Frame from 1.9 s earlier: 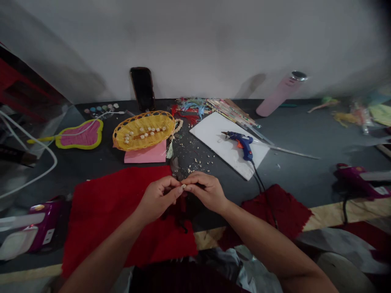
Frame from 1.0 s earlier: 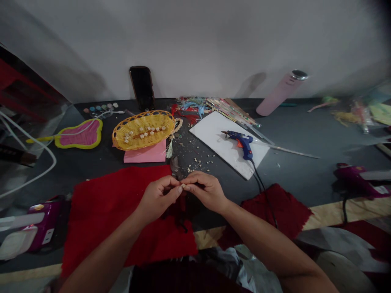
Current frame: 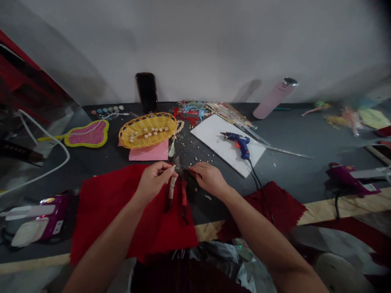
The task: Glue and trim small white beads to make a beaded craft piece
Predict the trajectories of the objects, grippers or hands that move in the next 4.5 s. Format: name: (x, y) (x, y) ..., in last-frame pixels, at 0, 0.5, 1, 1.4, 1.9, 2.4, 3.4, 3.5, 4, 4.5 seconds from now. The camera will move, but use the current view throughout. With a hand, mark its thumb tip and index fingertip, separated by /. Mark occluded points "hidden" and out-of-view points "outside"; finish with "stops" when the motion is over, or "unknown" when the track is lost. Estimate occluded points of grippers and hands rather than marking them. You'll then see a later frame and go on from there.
red-handled pruning shears: (181, 186) (179, 180) (184, 177) (202, 179) (196, 191) (203, 192) (184, 172) (184, 172) (183, 175) (183, 176)
thin wooden stick: (173, 168) (167, 166) (160, 165) (181, 184) (193, 197) (175, 182) (159, 160) (159, 160) (160, 164) (160, 165)
left hand: (174, 168)/(175, 172) (169, 166)/(170, 168) (161, 167)/(162, 170) (182, 186)/(182, 190) (196, 198)/(193, 203) (177, 186)/(179, 187) (160, 165)/(161, 161) (160, 165)/(162, 161) (164, 166)/(166, 164) (164, 168)/(167, 167)
right hand: (195, 172)/(188, 170) (181, 184)/(184, 174) (189, 178)/(189, 163) (204, 176)/(199, 174) (200, 187)/(199, 189) (208, 211)/(209, 196) (200, 184)/(187, 175) (199, 184)/(187, 175) (198, 185)/(185, 178) (197, 188)/(186, 168)

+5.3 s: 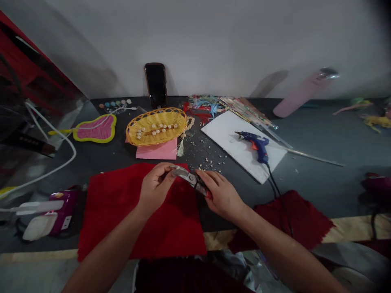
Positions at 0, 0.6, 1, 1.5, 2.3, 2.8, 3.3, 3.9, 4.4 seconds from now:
thin wooden stick: (172, 170) (175, 173) (172, 172) (172, 174) (173, 173) (174, 178) (171, 179) (172, 177) (172, 180)
left hand: (176, 173)/(179, 171) (176, 176)/(179, 178) (176, 174)/(180, 175) (178, 177)/(176, 180) (179, 175)/(179, 175) (179, 181)/(177, 181) (179, 180)/(180, 179) (179, 179)/(174, 179) (179, 184)/(175, 184)

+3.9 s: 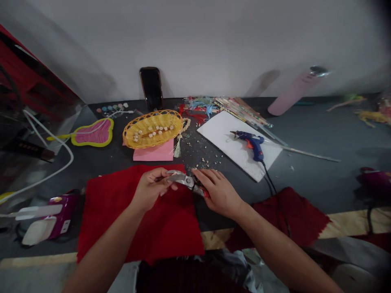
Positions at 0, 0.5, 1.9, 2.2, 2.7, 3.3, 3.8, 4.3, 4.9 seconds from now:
left hand: (174, 179)/(170, 179) (174, 184)/(171, 185) (175, 186)/(170, 188) (176, 181)/(175, 182) (175, 179)/(173, 180) (175, 186)/(170, 189) (176, 179)/(173, 178) (176, 184)/(170, 186) (179, 186)/(177, 186)
right hand: (207, 190)/(192, 170) (207, 190)/(192, 174) (209, 194)/(191, 176) (208, 191)/(192, 175) (208, 189)/(192, 170) (210, 193)/(192, 176) (206, 188)/(193, 172) (211, 192)/(193, 173) (207, 194)/(193, 180)

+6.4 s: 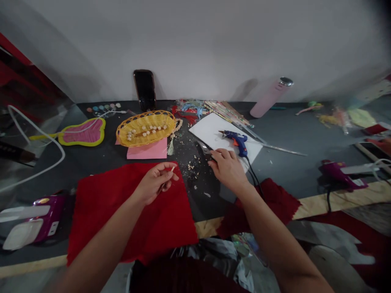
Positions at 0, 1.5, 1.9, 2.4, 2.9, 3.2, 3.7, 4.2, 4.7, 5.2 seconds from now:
thin wooden stick: (170, 173) (172, 173) (172, 172) (182, 170) (191, 165) (187, 166) (186, 167) stops
small white bead: hidden (195, 162) (196, 156) (193, 161) (194, 161) (189, 164) (189, 165) (190, 167) stops
left hand: (174, 172)/(175, 166) (175, 172)/(177, 168) (175, 172)/(177, 169) (184, 170)/(185, 170) (194, 166)/(194, 168) (191, 167)/(191, 170) (189, 168)/(190, 172) (188, 168)/(189, 174) (189, 172)/(189, 180) (189, 171)/(188, 178)
right hand: (210, 162)/(208, 154) (197, 162)/(195, 164) (200, 156)/(196, 157) (196, 160)/(193, 156) (197, 161)/(193, 153) (193, 164)/(189, 158) (194, 166)/(190, 156) (194, 168)/(190, 169) (194, 173)/(191, 175) (193, 170)/(189, 170)

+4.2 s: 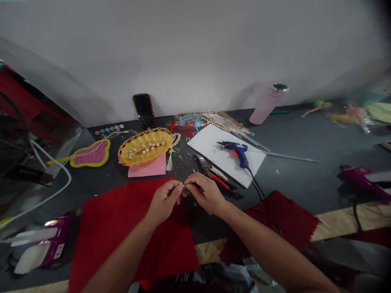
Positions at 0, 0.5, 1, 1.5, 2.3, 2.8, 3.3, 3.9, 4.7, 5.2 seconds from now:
left hand: (182, 187)/(184, 192) (184, 190)/(185, 198) (183, 189)/(184, 197) (183, 190)/(185, 195) (182, 190)/(184, 197) (183, 193)/(184, 200) (181, 191)/(181, 183) (181, 190)/(181, 190) stops

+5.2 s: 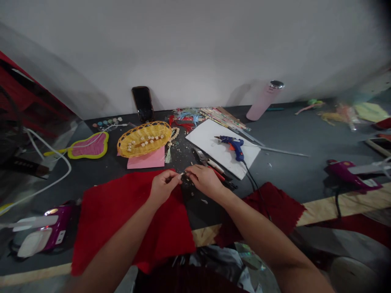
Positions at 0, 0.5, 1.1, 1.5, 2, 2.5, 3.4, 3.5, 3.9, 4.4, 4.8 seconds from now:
red-handled pruning shears: (213, 168) (211, 169) (221, 155) (205, 157) (189, 171) (188, 175) (187, 179) (187, 179) (189, 178) (189, 180) (190, 176)
thin wooden stick: (180, 175) (175, 170) (173, 168) (168, 164) (164, 163) (164, 167) (167, 170) (167, 170) (168, 171) (168, 173) (170, 169)
left hand: (180, 176)/(180, 179) (175, 170)/(176, 176) (174, 168)/(174, 174) (169, 166)/(170, 171) (164, 166)/(166, 167) (168, 168)/(170, 168) (169, 172)/(173, 174) (169, 172)/(172, 173) (170, 172)/(170, 176) (171, 173)/(172, 175) (173, 172)/(173, 170)
right hand: (191, 172)/(187, 171) (209, 175)/(213, 168) (215, 164)/(215, 161) (204, 170)/(198, 160) (200, 180)/(191, 174) (200, 183)/(190, 177) (200, 187)/(187, 170) (200, 186)/(187, 171) (201, 185)/(187, 168) (201, 185)/(188, 172) (201, 181)/(190, 166)

